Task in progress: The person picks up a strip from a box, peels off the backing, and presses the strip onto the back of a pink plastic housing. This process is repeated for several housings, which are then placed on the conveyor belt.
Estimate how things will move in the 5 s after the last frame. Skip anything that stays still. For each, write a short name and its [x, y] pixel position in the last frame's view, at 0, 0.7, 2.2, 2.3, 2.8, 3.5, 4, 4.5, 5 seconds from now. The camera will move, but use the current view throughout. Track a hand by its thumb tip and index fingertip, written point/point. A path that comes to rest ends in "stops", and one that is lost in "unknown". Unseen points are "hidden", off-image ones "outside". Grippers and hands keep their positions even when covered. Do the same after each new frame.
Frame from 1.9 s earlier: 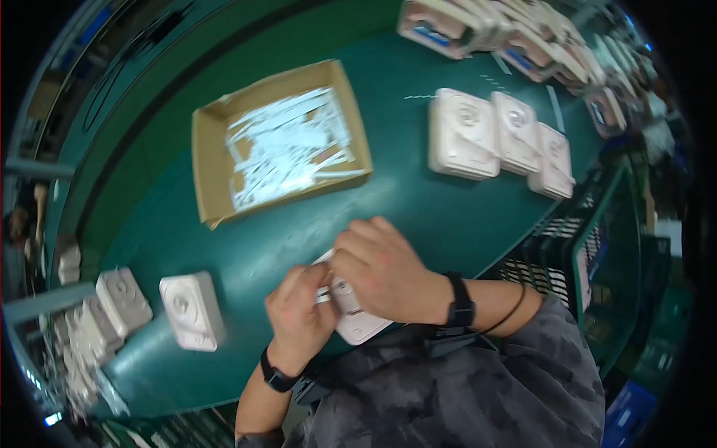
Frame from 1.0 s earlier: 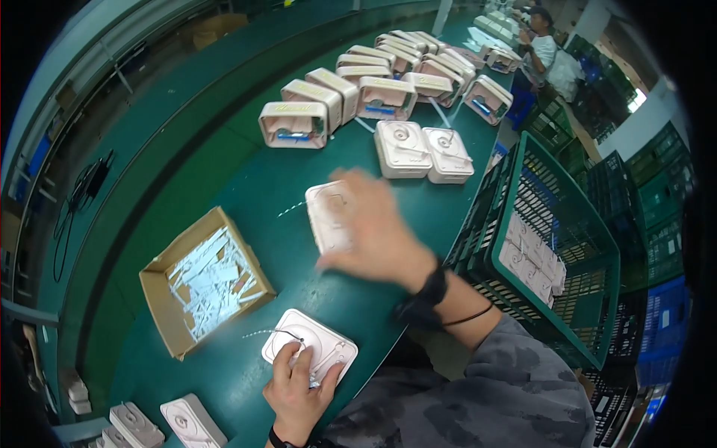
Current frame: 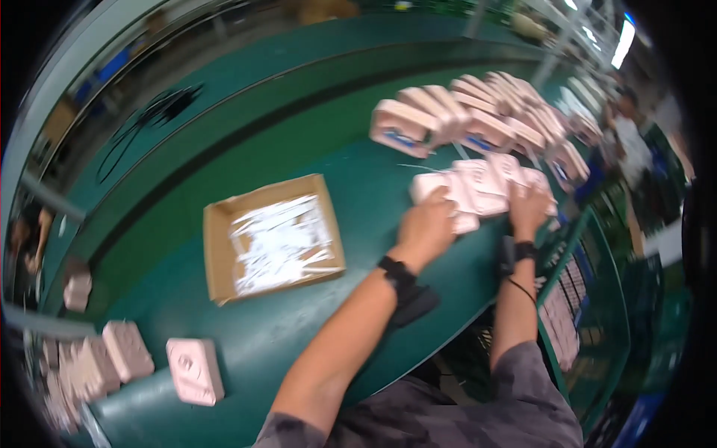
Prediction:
pink plastic housing: [195, 371] [189, 375] [319, 326] [323, 326] [314, 328] [312, 332] [318, 339] stops
cardboard box of strips: [273, 239] [312, 205] [346, 180] stops
bunch of white strips: hidden hidden hidden hidden hidden [271, 343] [282, 346] [280, 345] [297, 356]
thin white strip: hidden hidden hidden hidden hidden [291, 326] [304, 333] [303, 330] [313, 335]
left hand: [446, 219]/[444, 210] [193, 391]/[172, 384] [293, 362]/[294, 363] [298, 359]/[295, 360] [275, 334]/[277, 331] [289, 330]/[290, 327] [302, 335]/[304, 333] [303, 334]/[304, 333] [310, 337]/[308, 334]
right hand: [509, 186]/[530, 187] [342, 261]/[345, 249] [301, 370]/[297, 356] [307, 365]/[306, 353] [325, 328]/[330, 317] [319, 323]/[321, 320] [317, 328]/[318, 327] [319, 325]/[321, 327] [323, 325]/[331, 329]

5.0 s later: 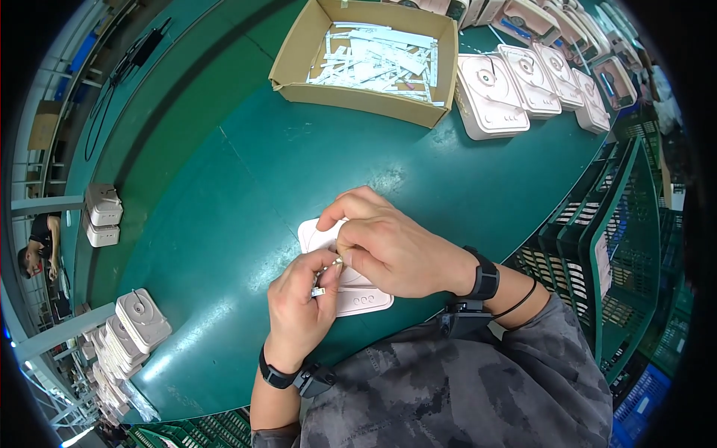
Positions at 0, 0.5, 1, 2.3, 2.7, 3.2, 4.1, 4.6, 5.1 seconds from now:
pink plastic housing: [344, 268] [346, 269] [348, 271] [352, 268] [534, 180] [563, 157] stops
pink plastic housing: [103, 204] [103, 204] [103, 204] [103, 204] [103, 204] [103, 204] [210, 154] [322, 257] [306, 271]
pink plastic housing: [102, 233] [102, 233] [102, 233] [102, 233] [102, 233] [102, 233] [138, 216] [205, 312] [201, 318]
bunch of white strips: [317, 291] [304, 283] [314, 286] hidden hidden hidden [176, 279] [239, 374] [309, 345]
thin white strip: [336, 262] [327, 254] [335, 256] hidden [514, 154] [525, 143] [543, 123] stops
left hand: [333, 263]/[330, 261] [328, 261]/[322, 257] [326, 266]/[326, 256] [306, 261]/[311, 256] [140, 299]/[156, 304] [118, 216]/[110, 226] [124, 248]/[139, 241] [192, 350]/[207, 348] [225, 313]/[314, 281]
right hand: [348, 249]/[358, 254] [348, 248]/[349, 247] [348, 248]/[351, 248] [362, 302]/[357, 262] [537, 216]/[557, 165] [144, 70]/[166, 64] [219, 208]/[200, 172] [357, 316]/[339, 299] [327, 326]/[311, 319]

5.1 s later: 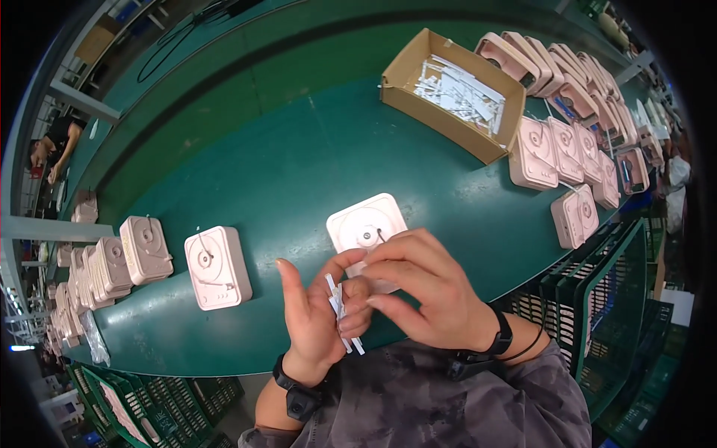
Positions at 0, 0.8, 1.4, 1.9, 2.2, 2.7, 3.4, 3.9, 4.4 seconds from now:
pink plastic housing: [370, 237] [370, 237] [386, 242] [369, 240] [380, 236] [372, 236] [369, 237] [365, 240] [496, 204]
pink plastic housing: [217, 268] [217, 268] [217, 268] [217, 268] [217, 268] [217, 268] [217, 268] [217, 268] [241, 263]
bunch of white strips: [344, 314] [340, 320] [333, 294] [327, 275] [324, 265] [318, 274] [340, 278] [333, 274] [321, 284]
thin white strip: hidden [377, 303] [339, 241] [355, 240] [365, 239] [363, 241] [371, 242] [362, 242] [519, 151]
left hand: [268, 257]/[365, 254] [376, 310]/[369, 288] [331, 244]/[328, 243] [326, 251]/[325, 246] [353, 250]/[352, 247] [352, 257]/[350, 253] [359, 255]/[361, 248] [354, 257]/[352, 247] [218, 263]/[201, 258]
right hand: [379, 292]/[374, 277] [398, 292]/[392, 285] [366, 237]/[375, 236] [347, 260]/[345, 242] [372, 256]/[365, 241] [373, 246]/[370, 239] [377, 246]/[379, 242] [376, 250]/[375, 244] [513, 195]/[511, 185]

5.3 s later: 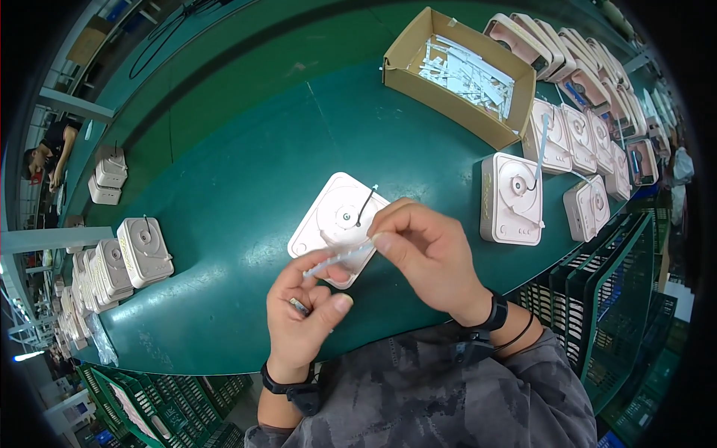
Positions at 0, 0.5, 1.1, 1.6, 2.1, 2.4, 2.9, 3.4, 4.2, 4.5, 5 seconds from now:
pink plastic housing: [339, 227] [339, 227] [365, 235] [365, 235] [364, 237] [365, 237] [364, 237] [411, 200] [432, 187] stops
pink plastic housing: [111, 168] [111, 168] [111, 168] [111, 168] [111, 168] [111, 168] [111, 168] [111, 168] [111, 168] [111, 168] [163, 99]
pink plastic housing: [104, 192] [104, 192] [104, 192] [104, 192] [104, 192] [104, 192] [104, 192] [104, 192] [104, 192] [104, 192] [133, 132]
bunch of white strips: [299, 306] hidden hidden hidden hidden hidden hidden [283, 276] [290, 286] [199, 259] [149, 158]
thin white strip: [338, 259] [302, 281] [331, 236] [353, 234] [356, 234] [358, 233] [382, 210] [405, 187] [398, 129] stops
left hand: [347, 296]/[330, 255] [278, 254]/[287, 246] [338, 245]/[337, 242] [347, 245]/[347, 235] [347, 244]/[349, 234] [346, 243]/[350, 236] [346, 240]/[352, 236] [217, 222]/[284, 207] [298, 282]/[293, 269] [204, 267]/[209, 269] [138, 130]/[147, 142]
right hand: [372, 254]/[372, 251] [380, 256]/[380, 251] [363, 242]/[362, 232] [367, 242]/[363, 233] [376, 239]/[365, 231] [376, 239]/[368, 232] [375, 236]/[371, 232] [427, 206]/[426, 187] [304, 267]/[313, 260] [197, 152]/[217, 145] [155, 118]/[182, 101]

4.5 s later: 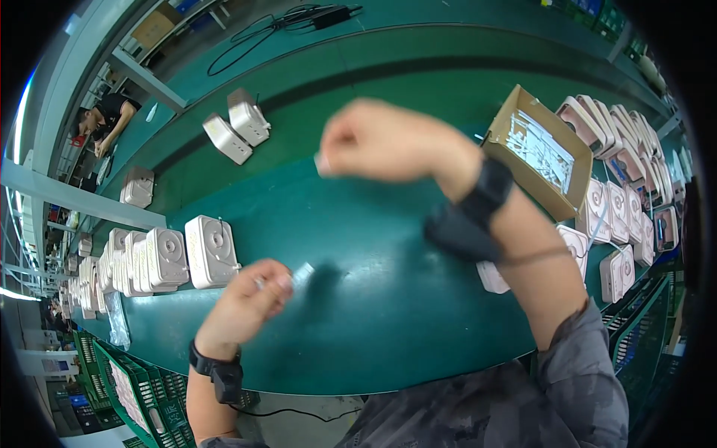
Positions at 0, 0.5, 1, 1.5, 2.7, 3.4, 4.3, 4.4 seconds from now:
pink plastic housing: [249, 118] [256, 106] [329, 159] [405, 295] [419, 312] stops
pink plastic housing: [227, 139] [231, 130] [269, 154] [286, 293] stops
bunch of white strips: [289, 278] [233, 161] [273, 232] [271, 366] [366, 337] [371, 311] [394, 313] [393, 313]
thin white strip: hidden hidden hidden hidden [397, 306] [403, 285] [414, 293] [413, 291]
left hand: [295, 287]/[297, 290] [227, 129]/[233, 145] [227, 177]/[248, 186] [235, 335]/[247, 335] [392, 312]/[387, 305] [391, 293]/[389, 289] [390, 309]/[404, 295] [391, 307]/[404, 293]
right hand: [319, 174]/[334, 172] [243, 123]/[270, 115] [312, 201]/[340, 161] [412, 353]/[407, 312] [422, 295]/[427, 287] [414, 291]/[414, 285] [420, 296]/[419, 292] [419, 296]/[418, 292]

